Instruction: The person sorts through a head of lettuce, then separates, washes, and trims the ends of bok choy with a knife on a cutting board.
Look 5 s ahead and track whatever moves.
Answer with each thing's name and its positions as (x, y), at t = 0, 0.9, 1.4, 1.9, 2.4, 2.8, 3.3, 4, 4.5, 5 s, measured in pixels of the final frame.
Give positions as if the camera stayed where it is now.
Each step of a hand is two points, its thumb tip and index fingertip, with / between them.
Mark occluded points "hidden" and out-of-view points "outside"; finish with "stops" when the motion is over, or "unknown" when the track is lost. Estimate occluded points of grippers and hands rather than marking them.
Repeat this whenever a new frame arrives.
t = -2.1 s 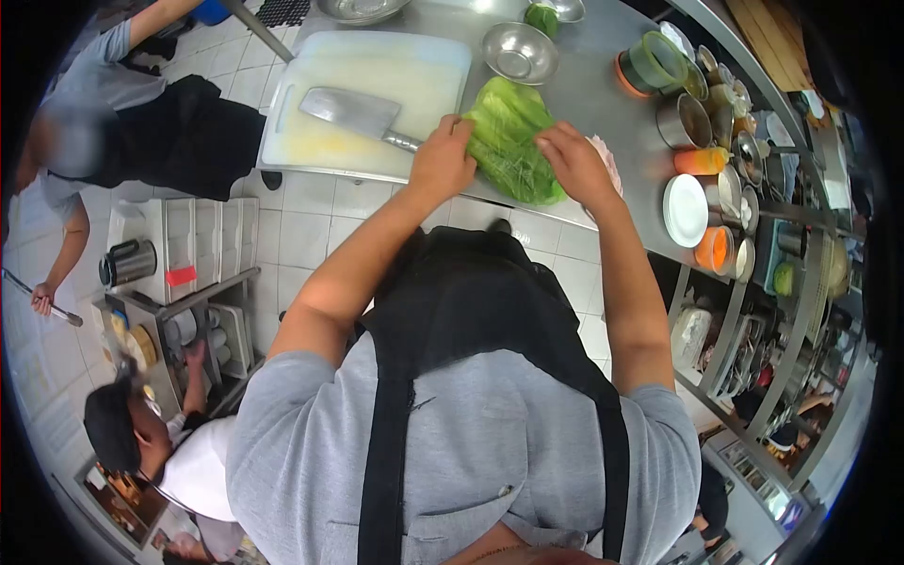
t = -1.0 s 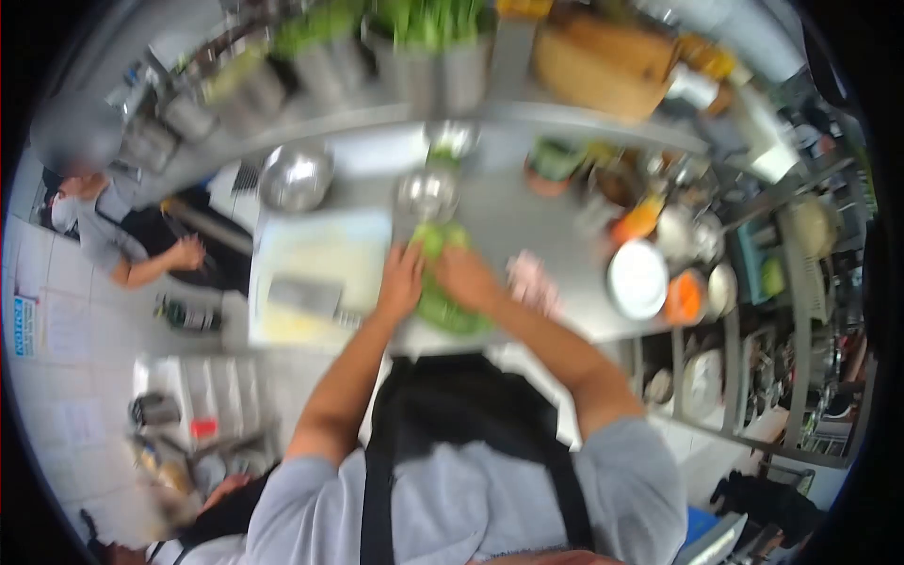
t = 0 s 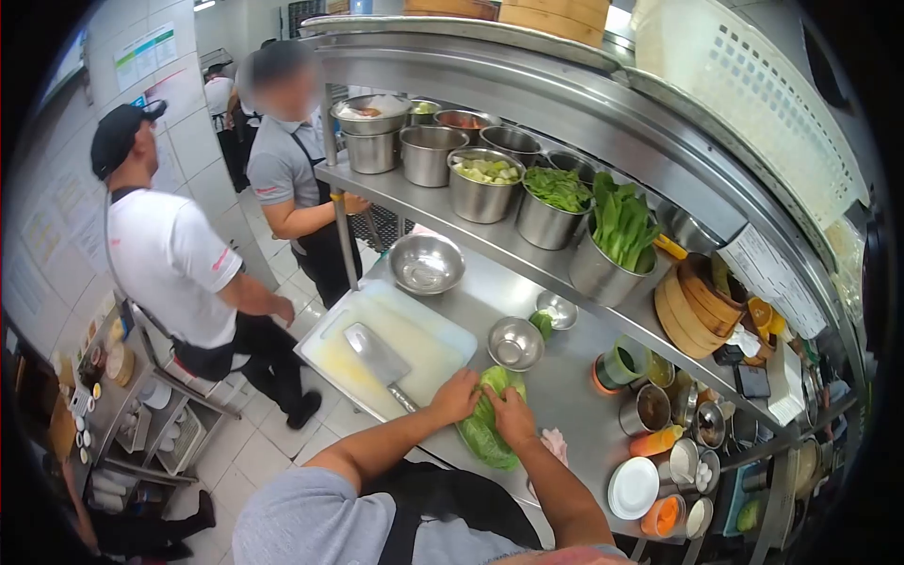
left hand: (478, 392)/(476, 382) (478, 384)/(478, 382) (478, 379)/(475, 379) (476, 379)/(474, 379) (478, 397)/(484, 390) (476, 405)/(484, 392) (477, 399)/(484, 389) (481, 404)/(485, 400) (479, 402)/(483, 387) (484, 411)/(488, 399)
right hand: (496, 408)/(486, 389) (472, 420)/(482, 407) (476, 414)/(479, 390) (476, 414)/(478, 399) (492, 409)/(484, 393) (502, 401)/(498, 397) (501, 409)/(495, 397) (497, 418)/(497, 409) (503, 416)/(504, 411) (515, 414)/(516, 402)

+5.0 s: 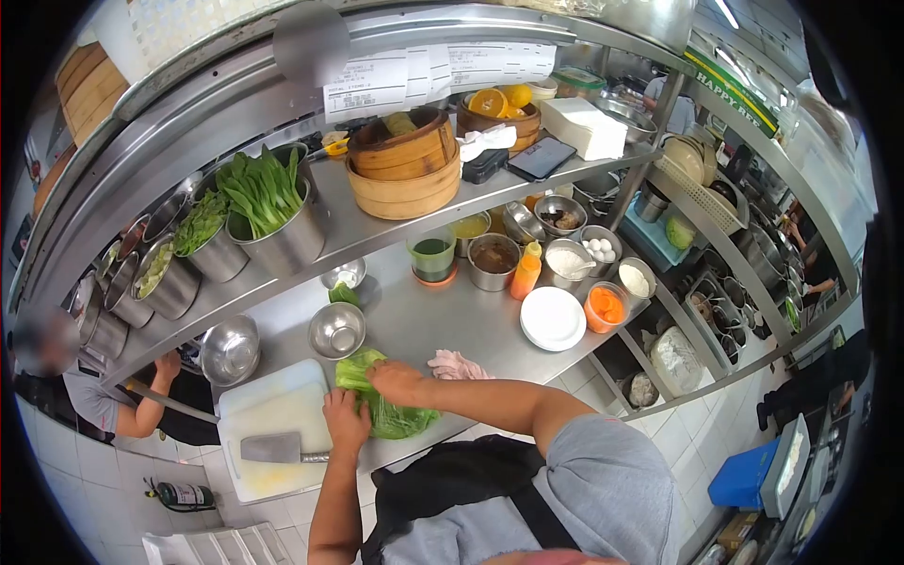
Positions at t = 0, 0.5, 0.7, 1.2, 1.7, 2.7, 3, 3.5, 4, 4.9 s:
green plastic bag of bok choy: (384, 398) (376, 401) (376, 405) (376, 409) (384, 406) (380, 401) (379, 401) (378, 407) (347, 428) (371, 408)
bok choy head: hidden hidden hidden hidden hidden hidden hidden hidden (323, 402) (265, 445)
left hand: (365, 406)/(357, 396) (363, 404)/(354, 397) (359, 407)/(354, 400) (361, 414)/(354, 406) (367, 414)/(365, 409) (346, 411)/(339, 386) (343, 407)/(325, 383) (329, 401)/(328, 394) (304, 394)/(287, 376) (333, 399)/(322, 384)
right hand: (384, 384)/(376, 376) (373, 387)/(372, 386) (374, 391)/(371, 386) (364, 398)/(363, 396) (375, 409)/(379, 404) (401, 414)/(406, 406) (364, 406)/(371, 402) (348, 410)/(333, 387) (321, 400)/(312, 378) (363, 407)/(358, 390)

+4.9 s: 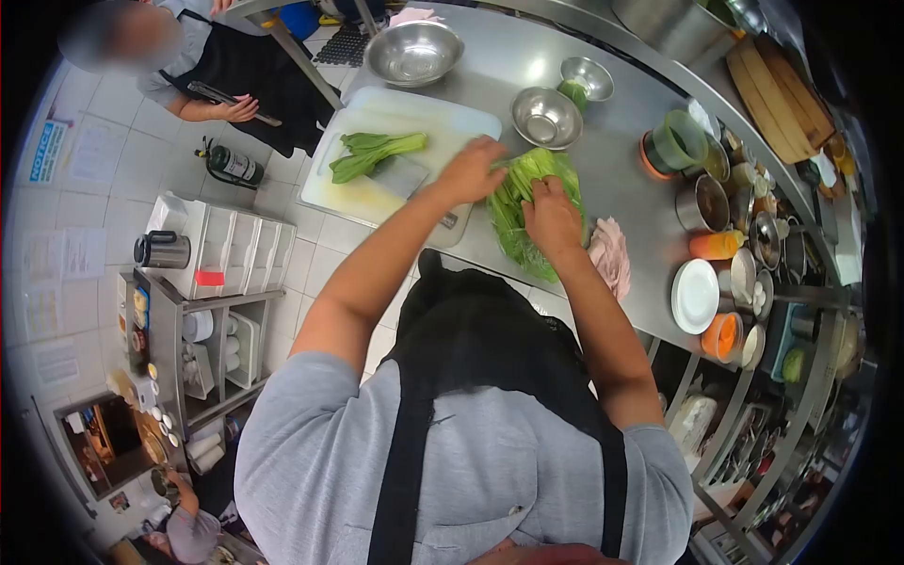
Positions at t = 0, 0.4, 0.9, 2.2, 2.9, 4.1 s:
bok choy head: hidden hidden (524, 189) (381, 143) stops
bok choy head: hidden hidden hidden (522, 192) (532, 167) (543, 186)
left hand: (504, 171)/(504, 149) (523, 157)/(521, 158) (506, 150)/(506, 147) (475, 183)/(474, 160) (518, 179)/(511, 167) (499, 152)/(524, 157)
right hand: (527, 205)/(536, 186) (531, 194)/(545, 162) (525, 199)/(528, 166) (517, 204)/(522, 183) (517, 175)/(520, 146) (575, 179)/(567, 168)

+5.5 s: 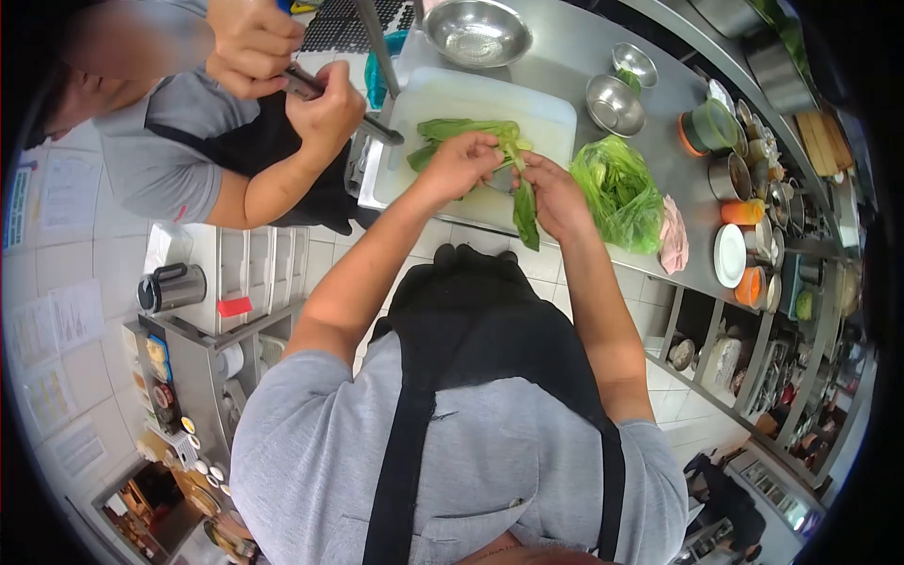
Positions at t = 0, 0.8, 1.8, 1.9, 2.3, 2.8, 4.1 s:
bok choy head: (494, 147) (469, 148) stops
torn bok choy leaf: (525, 212) (356, 165) hidden hidden hidden hidden hidden
bok choy head: hidden hidden (611, 164) (617, 166) (656, 160) (485, 103) (452, 83)
left hand: (500, 157)/(497, 147) (343, 140)/(347, 142) (606, 204)/(612, 189) (602, 201)/(609, 185) (612, 183)/(614, 160) (542, 103)/(526, 74) (587, 167)/(584, 169)
right hand: (524, 170)/(514, 155) (473, 219)/(466, 214) (609, 172)/(619, 154) (624, 172)/(632, 155) (687, 159)/(695, 137) (613, 163)/(610, 157) (610, 203)/(611, 191)

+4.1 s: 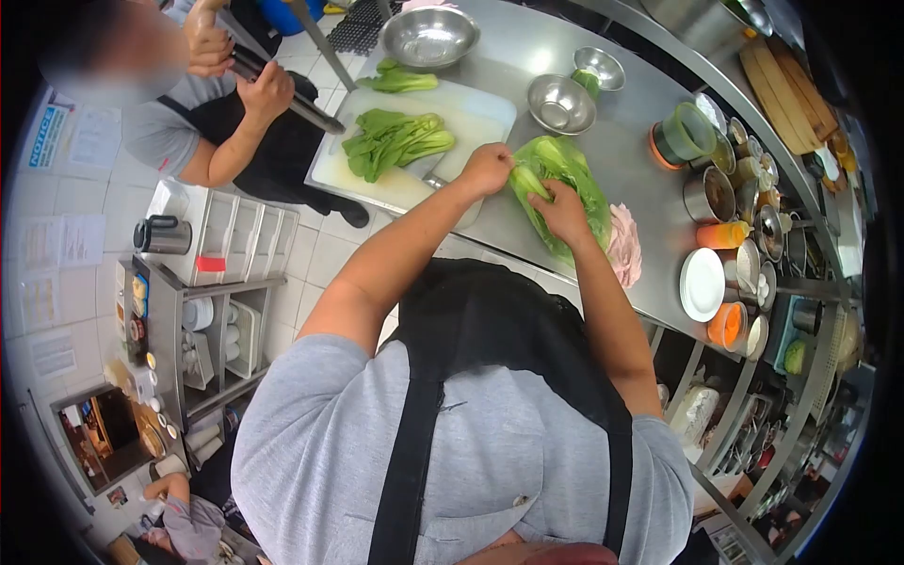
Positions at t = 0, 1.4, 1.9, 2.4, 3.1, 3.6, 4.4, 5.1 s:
green plastic bag of bok choy: (562, 195) (549, 191) (566, 189) (561, 194) (575, 209) (569, 222) (574, 212) (574, 212)
bok choy head: (534, 195) (474, 197) (487, 203) (517, 190) (528, 192) (525, 194) (512, 202) (522, 169)
bok choy head: hidden hidden hidden hidden (550, 167) (550, 177) (578, 159) (549, 168)
left hand: (510, 159)/(509, 163) (477, 179)/(471, 149) (495, 187)/(493, 165) (526, 170)/(526, 158) (539, 176)/(539, 165) (538, 176)/(541, 165) (530, 188)/(531, 173) (541, 164)/(529, 116)
right hand: (527, 195)/(537, 186) (525, 191)/(528, 185) (553, 168)/(549, 139) (541, 160)/(545, 140) (541, 177)/(548, 149) (538, 189)/(535, 146) (588, 152)/(597, 120) (530, 135)/(545, 113)

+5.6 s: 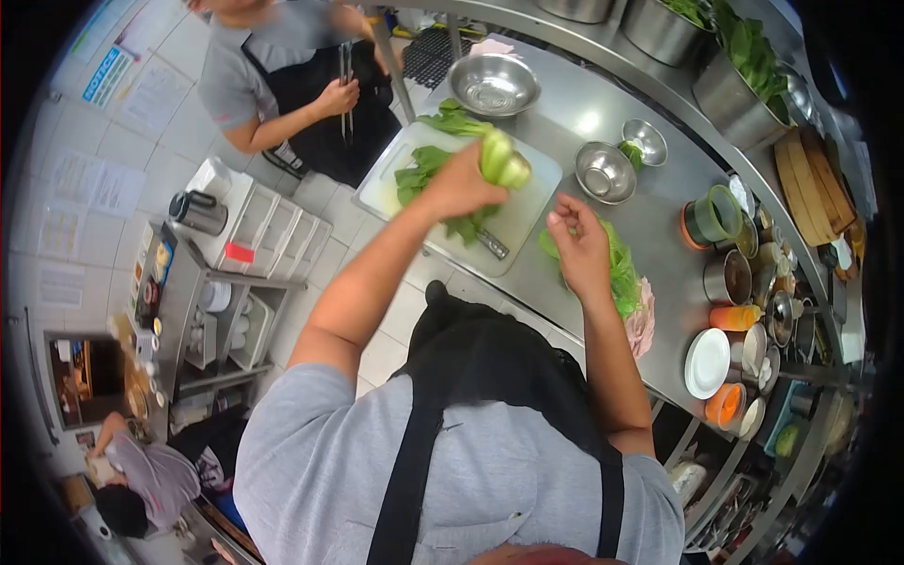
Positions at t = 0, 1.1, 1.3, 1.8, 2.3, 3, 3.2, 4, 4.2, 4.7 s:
bok choy head: (473, 181) (454, 161) (443, 160) stops
bok choy head: (492, 191) (465, 167) (454, 171) stops
left hand: (505, 194)/(506, 154) (461, 138)/(456, 126) (487, 154)/(482, 143) (588, 240)/(584, 227) (563, 233)/(567, 224) (546, 259)/(548, 245) (521, 256)/(523, 244) (477, 220)/(478, 203) (486, 224)/(482, 213) (487, 233)/(483, 225)
right hand: (549, 216)/(557, 199) (604, 265)/(608, 250) (598, 259)/(613, 238) (593, 273)/(602, 251) (597, 295)/(594, 287) (593, 273)/(597, 252) (602, 267)/(611, 248) (592, 274)/(596, 255) (594, 272)/(598, 254) (596, 265)/(611, 245)

